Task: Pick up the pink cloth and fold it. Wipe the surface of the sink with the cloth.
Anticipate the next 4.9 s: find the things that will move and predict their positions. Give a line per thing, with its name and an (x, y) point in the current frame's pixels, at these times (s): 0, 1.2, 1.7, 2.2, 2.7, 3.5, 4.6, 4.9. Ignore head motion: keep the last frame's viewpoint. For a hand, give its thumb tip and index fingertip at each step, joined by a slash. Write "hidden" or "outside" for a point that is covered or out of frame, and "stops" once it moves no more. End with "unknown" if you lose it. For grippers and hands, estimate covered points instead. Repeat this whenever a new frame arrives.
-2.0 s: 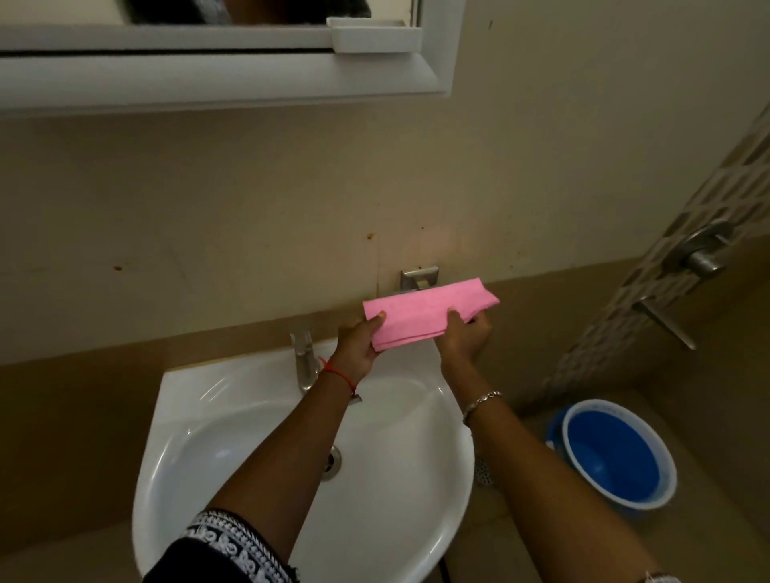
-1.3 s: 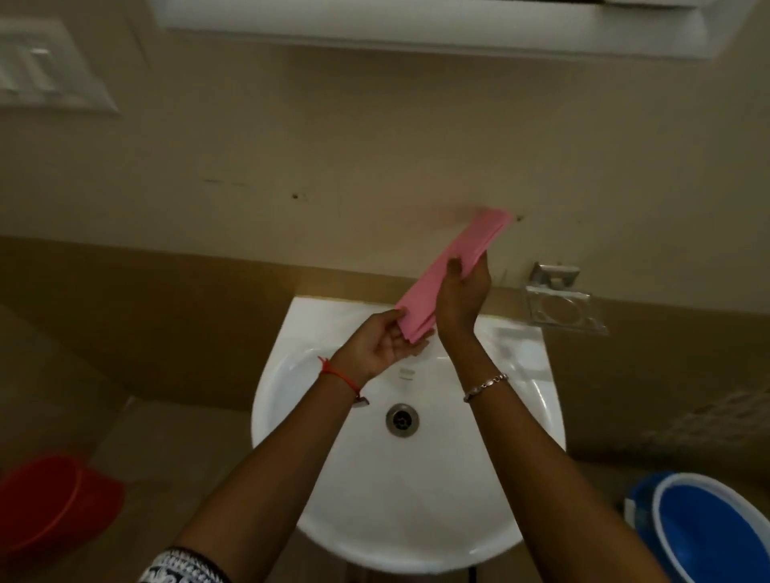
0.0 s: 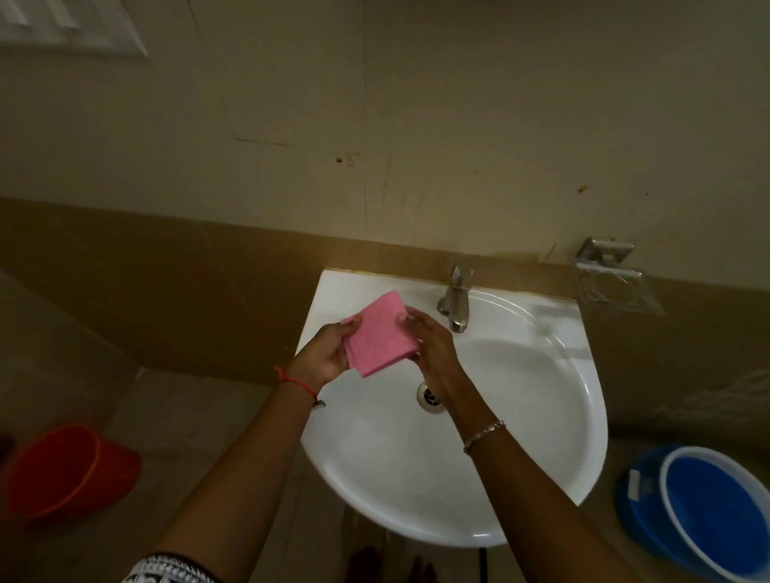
pink cloth: (380, 334) (420, 291) (386, 286) (333, 281) (385, 288) (425, 315) (476, 284) (461, 284)
left hand: (363, 319)/(373, 319) (340, 343)/(303, 318) (340, 349)/(306, 317) (337, 348)/(306, 318) (333, 349)/(304, 318) (334, 349)/(303, 316) (336, 353)/(302, 318) (339, 355)/(303, 318)
right hand: (393, 315)/(399, 310) (411, 306)/(420, 289) (374, 293)/(381, 277) (321, 289)/(321, 274) (384, 306)/(383, 288) (422, 347)/(428, 322) (473, 290)/(460, 279) (467, 291)/(453, 284)

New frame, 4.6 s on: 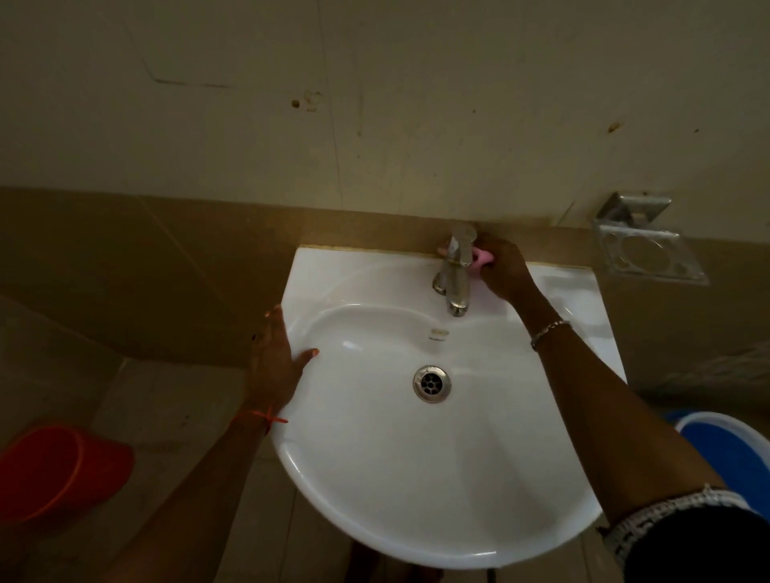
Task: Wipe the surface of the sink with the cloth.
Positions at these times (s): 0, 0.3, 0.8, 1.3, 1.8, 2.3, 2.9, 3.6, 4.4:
pink cloth: (476, 257) (458, 258) (477, 276) (460, 322) (384, 262) (327, 257) (298, 306) (421, 311) (503, 255)
left hand: (316, 345)/(274, 306) (320, 348)/(275, 306) (320, 344)/(276, 305) (320, 349)/(275, 305) (318, 347)/(272, 305) (326, 351)/(271, 304) stops
right hand: (474, 264)/(458, 252) (466, 265)/(450, 258) (475, 282)/(466, 268) (452, 357)/(454, 324) (383, 274)/(379, 247) (314, 276)/(309, 244) (309, 330)/(274, 300) (428, 343)/(407, 313) (502, 264)/(496, 246)

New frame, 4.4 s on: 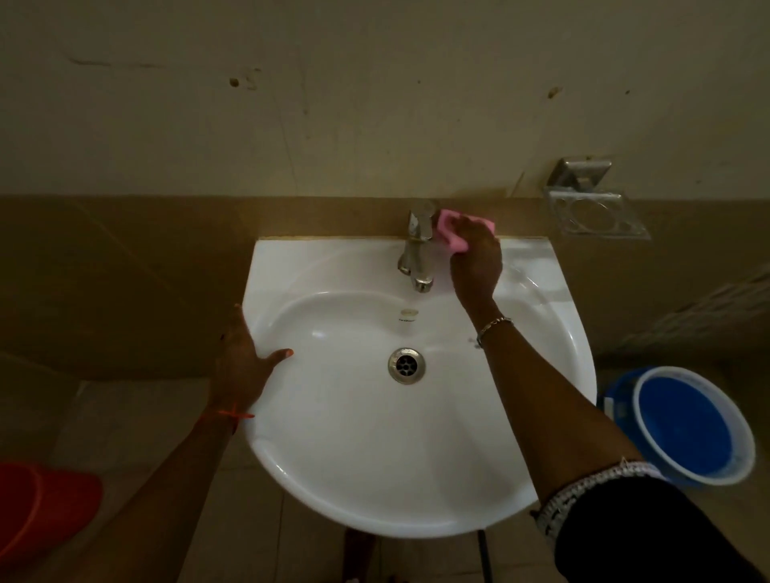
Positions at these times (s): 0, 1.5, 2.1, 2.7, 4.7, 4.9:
pink cloth: (463, 230) (551, 271) (504, 279) (449, 287) (576, 374) (580, 398)
left hand: (296, 347)/(241, 304) (300, 350)/(243, 304) (287, 349)/(238, 302) (288, 349)/(239, 301) (295, 342)/(230, 316) (272, 354)/(225, 331)
right hand: (463, 238)/(455, 221) (556, 279)/(547, 266) (497, 290)/(491, 277) (450, 311)/(427, 287) (579, 383)/(566, 370) (580, 407)/(562, 394)

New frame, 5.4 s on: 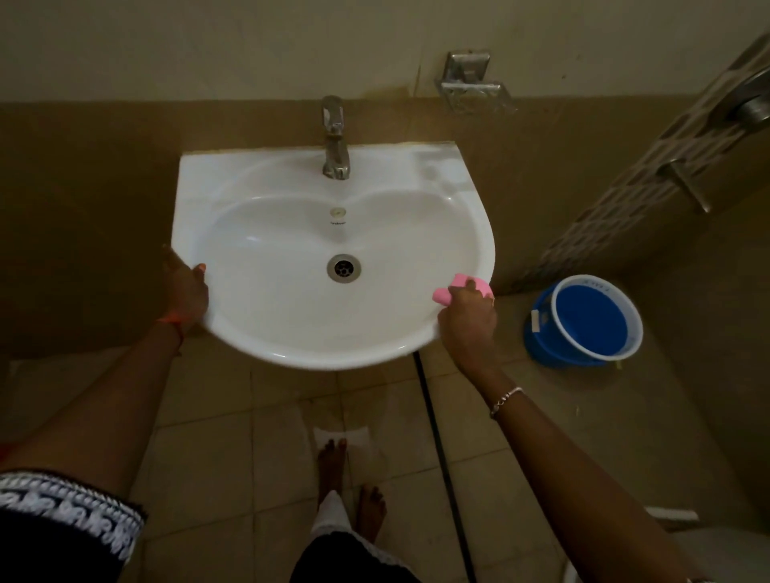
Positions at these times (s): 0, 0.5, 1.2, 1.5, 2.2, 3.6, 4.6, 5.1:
pink cloth: (464, 291) (434, 323) (324, 362) (215, 272) (179, 245) (398, 358) (328, 213) (282, 207)
left hand: (198, 263)/(160, 246) (199, 265)/(159, 247) (200, 266)/(164, 251) (157, 244)/(185, 252) (116, 263)/(178, 257) (188, 266)/(179, 257) (187, 250)/(179, 245) (189, 246)/(184, 242)
right hand: (455, 311)/(448, 300) (417, 338)/(414, 323) (295, 375)/(282, 358) (216, 278)/(211, 278) (191, 258)/(153, 247) (433, 399)/(415, 398) (322, 228)/(321, 203) (261, 224)/(277, 209)

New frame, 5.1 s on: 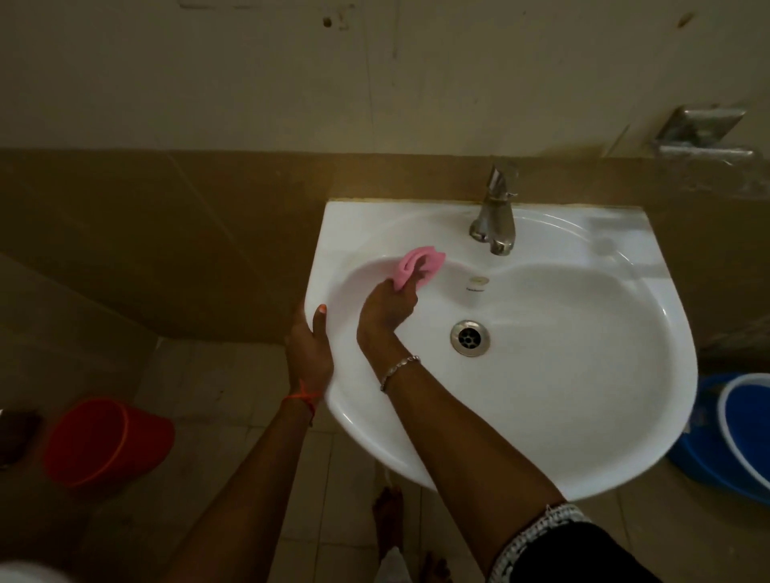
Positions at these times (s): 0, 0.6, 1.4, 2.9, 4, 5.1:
pink cloth: (417, 267) (354, 297) (436, 409) (416, 291) (423, 431) (414, 346)
right hand: (394, 284)/(412, 267) (362, 312)/(352, 296) (436, 387)/(423, 385) (405, 324)/(415, 281) (451, 412)/(423, 430) (426, 354)/(418, 351)

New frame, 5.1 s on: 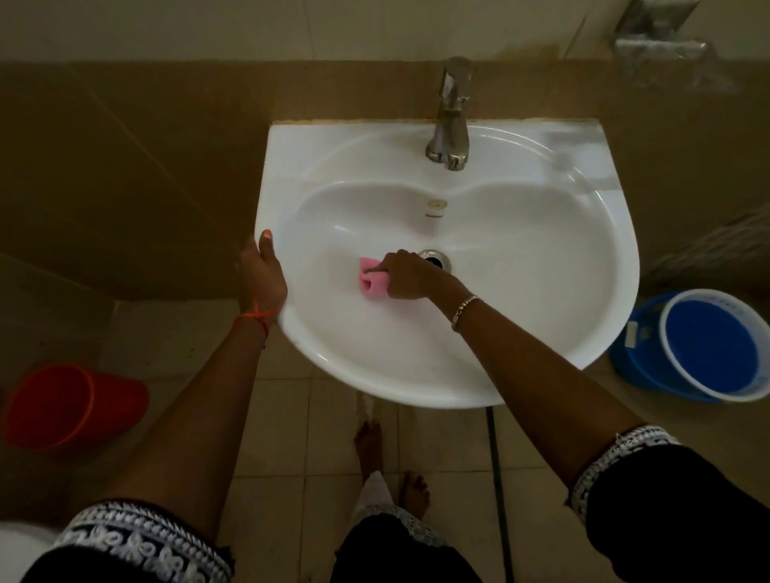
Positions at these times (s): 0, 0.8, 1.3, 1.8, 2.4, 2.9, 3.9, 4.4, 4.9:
pink cloth: (375, 276) (442, 366) (410, 226) (429, 256) (436, 277) (456, 343) (484, 211) (569, 204) (597, 279)
right hand: (387, 283)/(380, 282) (450, 342)/(446, 356) (425, 241)/(402, 221) (433, 269)/(433, 277) (436, 273)/(445, 274) (461, 324)/(460, 336) (512, 232)/(498, 241) (571, 246)/(582, 242) (534, 264)/(546, 283)

